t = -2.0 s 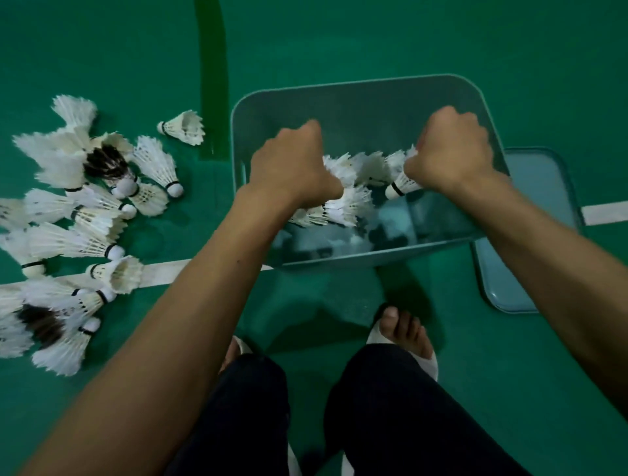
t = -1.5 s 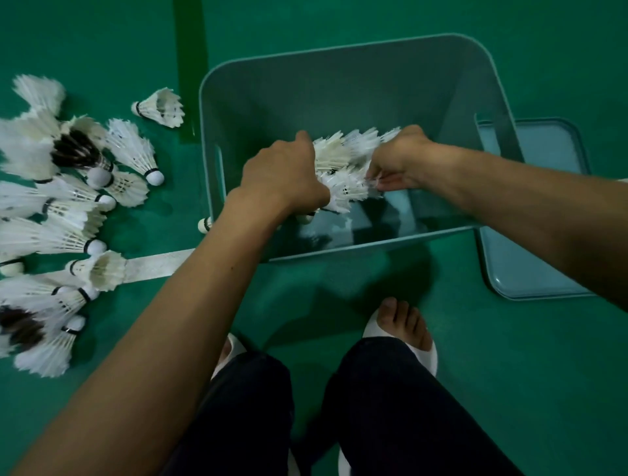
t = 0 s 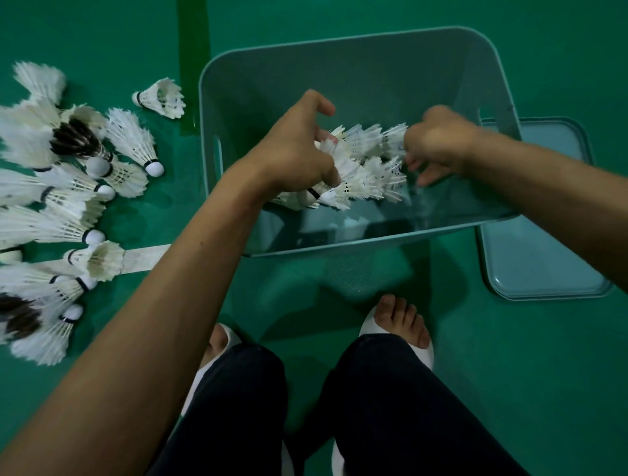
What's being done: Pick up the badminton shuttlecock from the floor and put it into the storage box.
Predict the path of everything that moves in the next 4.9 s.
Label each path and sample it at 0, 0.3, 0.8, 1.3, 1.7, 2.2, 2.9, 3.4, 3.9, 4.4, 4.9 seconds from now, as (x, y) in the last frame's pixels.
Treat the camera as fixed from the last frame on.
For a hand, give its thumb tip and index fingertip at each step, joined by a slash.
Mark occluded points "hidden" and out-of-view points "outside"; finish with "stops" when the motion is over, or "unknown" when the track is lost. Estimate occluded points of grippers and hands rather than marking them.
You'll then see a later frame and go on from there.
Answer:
white shuttlecock: (329, 177) (358, 164) (409, 176) (398, 174) (395, 179) (391, 181) (384, 183) stops
white shuttlecock with greenish cork: (188, 267) (188, 267) (188, 267) (188, 267) (188, 267) (188, 267) (188, 267) (179, 266) (191, 248) (201, 238) (140, 229)
cream shuttlecock: (97, 260) (97, 260) (97, 260) (97, 260) (97, 260) (97, 260) (97, 260) (108, 260) (78, 190) (113, 198) (113, 229)
white shuttlecock: (67, 228) (67, 228) (67, 228) (67, 228) (67, 228) (67, 228) (67, 228) (67, 228) (74, 211) (82, 194) (97, 254)
left hand: (338, 183)/(333, 117) (352, 173)/(359, 101) (302, 175)/(305, 185) (301, 214)/(302, 195) (320, 198)/(324, 185) (143, 155)/(163, 138) (122, 267)/(60, 290) (88, 276)/(78, 264) (90, 204)/(75, 208) (114, 229)/(115, 231) (119, 243)/(130, 251)
right hand: (410, 149)/(409, 158) (364, 170)/(371, 171) (423, 158)/(433, 147) (407, 165)/(406, 167) (414, 180)/(422, 180) (256, 126)/(246, 158) (192, 274)/(181, 217) (182, 293)/(156, 259) (190, 286)/(179, 262) (189, 274)/(208, 242) (128, 286)/(128, 244)

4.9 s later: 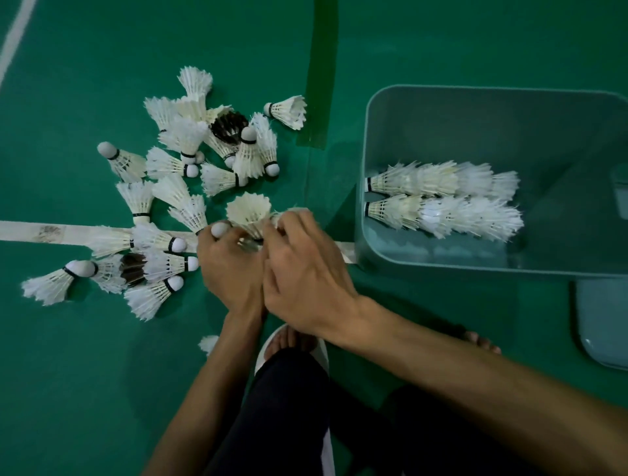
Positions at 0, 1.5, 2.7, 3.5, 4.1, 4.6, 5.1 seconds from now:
white shuttlecock with greenish cork: (285, 219) (387, 251) (393, 248) stops
cream shuttlecock: (249, 214) (459, 119) (468, 241) hidden hidden hidden hidden
white shuttlecock: (228, 233) hidden hidden (447, 205) (465, 245) (438, 248) (432, 247)
left hand: (262, 227)/(254, 236) (488, 152)/(457, 161) (412, 200)/(436, 190) (466, 183)/(432, 182) (396, 233)/(403, 243) (397, 244)/(399, 255) (427, 209)/(459, 212)
right hand: (270, 265)/(271, 229) (411, 242)/(387, 238) (478, 235)/(488, 243) (487, 220)/(480, 215) (480, 232)/(472, 229) (456, 223)/(440, 236) (497, 205)/(462, 227)

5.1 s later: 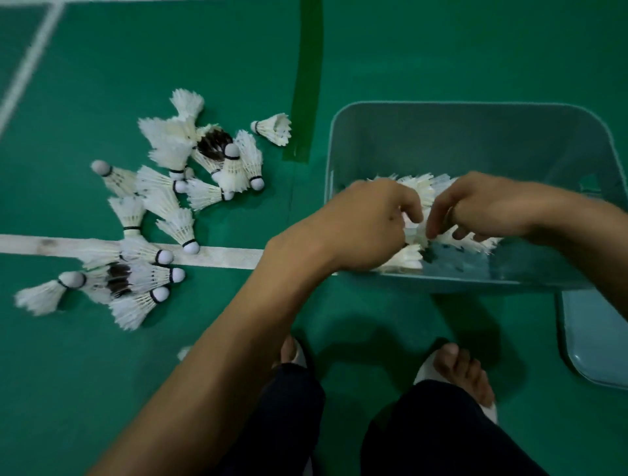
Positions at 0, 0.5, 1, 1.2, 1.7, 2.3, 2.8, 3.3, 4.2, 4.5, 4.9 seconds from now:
white shuttlecock: (273, 129) (273, 129) (273, 129) (269, 131) (280, 49) (477, 242) (426, 258) stops
black shuttlecock: (213, 144) (213, 144) (210, 137) (214, 137) (235, 90) (435, 163) (427, 187) (430, 193) (489, 253) (458, 255) (453, 264)
white shuttlecock: (233, 169) (233, 169) (226, 153) (225, 158) (235, 125) (418, 164) (406, 211) (407, 210) (415, 222) (433, 207) (445, 196)
left hand: (384, 219)/(417, 222) (236, 188)/(233, 174) (236, 156)/(217, 155) (225, 167)/(221, 162) (245, 101)/(238, 109) (420, 172)/(410, 178) (414, 192)/(404, 197) (414, 197)/(403, 197) (419, 163)/(413, 189) (409, 170)/(412, 185) (421, 199)/(411, 202)
right hand: (459, 214)/(426, 237) (348, 114)/(313, 113) (262, 120)/(267, 119) (267, 118)/(267, 118) (283, 27)/(303, 35) (498, 230)/(484, 224) (451, 263)/(441, 265) (455, 266)/(446, 269) (499, 236)/(506, 242) (469, 240)/(468, 255) (453, 250)/(460, 268)

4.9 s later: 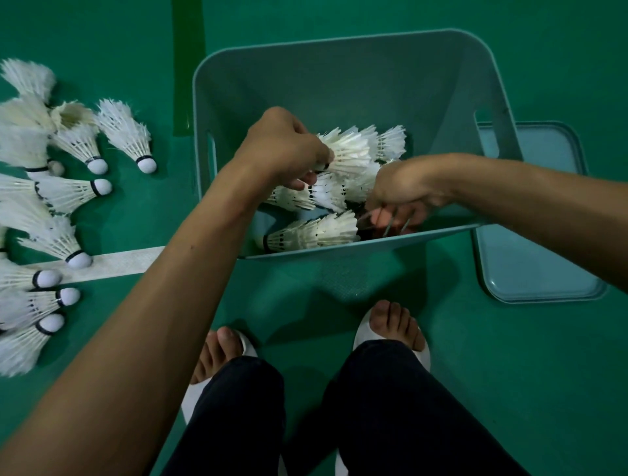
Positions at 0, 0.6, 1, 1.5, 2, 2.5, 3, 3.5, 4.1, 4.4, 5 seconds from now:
white shuttlecock: (343, 152) (368, 155) (407, 188) (405, 217) (380, 221) stops
white shuttlecock: (134, 381) (134, 381) (134, 381) (134, 381) (134, 381) (134, 381) (134, 381) (122, 398) (147, 305) (145, 311) (150, 317)
white shuttlecock: (25, 346) (25, 346) (25, 346) (25, 346) (25, 346) (25, 346) (25, 346) (25, 346) (4, 346) hidden hidden
white shuttlecock: (34, 304) (34, 304) (34, 304) (34, 304) (34, 304) (34, 304) (34, 304) (34, 304) (34, 304) (39, 310) (57, 296)
left hand: (323, 159)/(315, 164) (346, 183)/(335, 162) (333, 200)/(324, 193) (309, 241)/(305, 241) (298, 239)/(296, 231) (293, 168)/(314, 165) (55, 257)/(48, 241) (73, 397)/(14, 399) (18, 347)/outside (6, 310)/outside (75, 308)/(55, 291)
right hand: (370, 208)/(377, 225) (389, 149)/(394, 137) (410, 175)/(416, 164) (401, 199)/(406, 184) (385, 220)/(385, 213) (386, 155)/(395, 156) (8, 192)/(47, 195) (123, 428)/(98, 424) (127, 292)/(136, 294) (153, 322)/(127, 307) (195, 328)/(149, 319)

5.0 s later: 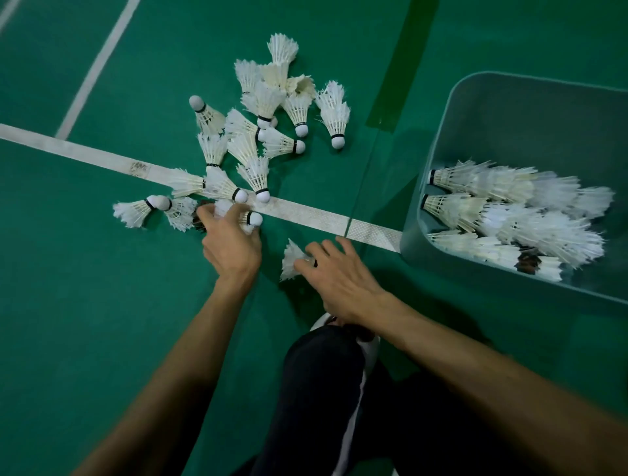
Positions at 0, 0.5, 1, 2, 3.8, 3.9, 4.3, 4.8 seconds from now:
white shuttlecock: (295, 260) (294, 265) (450, 136) (591, 285) (553, 275) (553, 275) (553, 275) hidden
white shuttlecock: (238, 215) (266, 196) (417, 75) (512, 217) hidden hidden hidden hidden
left hand: (253, 229)/(247, 211) (268, 182)/(264, 185) (433, 46)/(420, 43) (542, 205)/(523, 182) unknown
right hand: (330, 286)/(302, 261) (307, 269)/(295, 255) (450, 109)/(474, 138) (618, 261)/(617, 271) (601, 274)/(609, 268) (593, 268)/(610, 267) (529, 214)/(522, 196) (486, 158)/(489, 170)

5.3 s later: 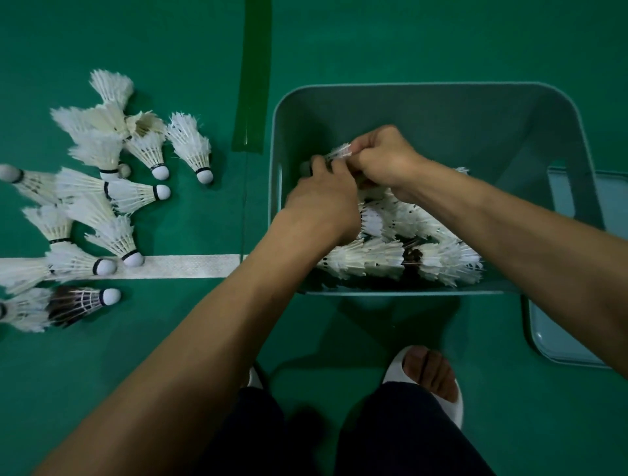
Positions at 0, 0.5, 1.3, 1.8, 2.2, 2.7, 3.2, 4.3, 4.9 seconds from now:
black shuttlecock: (80, 304) (80, 304) (80, 304) (81, 284) (70, 277) (75, 244) (232, 122) (358, 203) (362, 216)
white shuttlecock: (78, 262) (78, 262) (78, 262) (78, 262) (59, 257) (79, 215) (284, 87) (380, 216) (377, 154)
white shuttlecock: (119, 241) (119, 241) (119, 241) (119, 241) (122, 242) (90, 208) (368, 84) (341, 163) (341, 163)
left hand: (333, 218)/(330, 166) (326, 220)/(327, 171) (151, 211)/(147, 193) (99, 268)/(52, 290) (73, 251)/(47, 272) (93, 230)/(8, 211) (277, 138)/(241, 96) (355, 227)/(352, 205) (358, 235)/(322, 179)
right hand: (353, 166)/(350, 165) (342, 167)/(351, 168) (172, 139)/(154, 149) (120, 264)/(98, 222) (113, 247)/(119, 239) (105, 208)/(91, 206) (373, 59)/(388, 63) (377, 150)/(389, 156) (393, 149)/(399, 154)

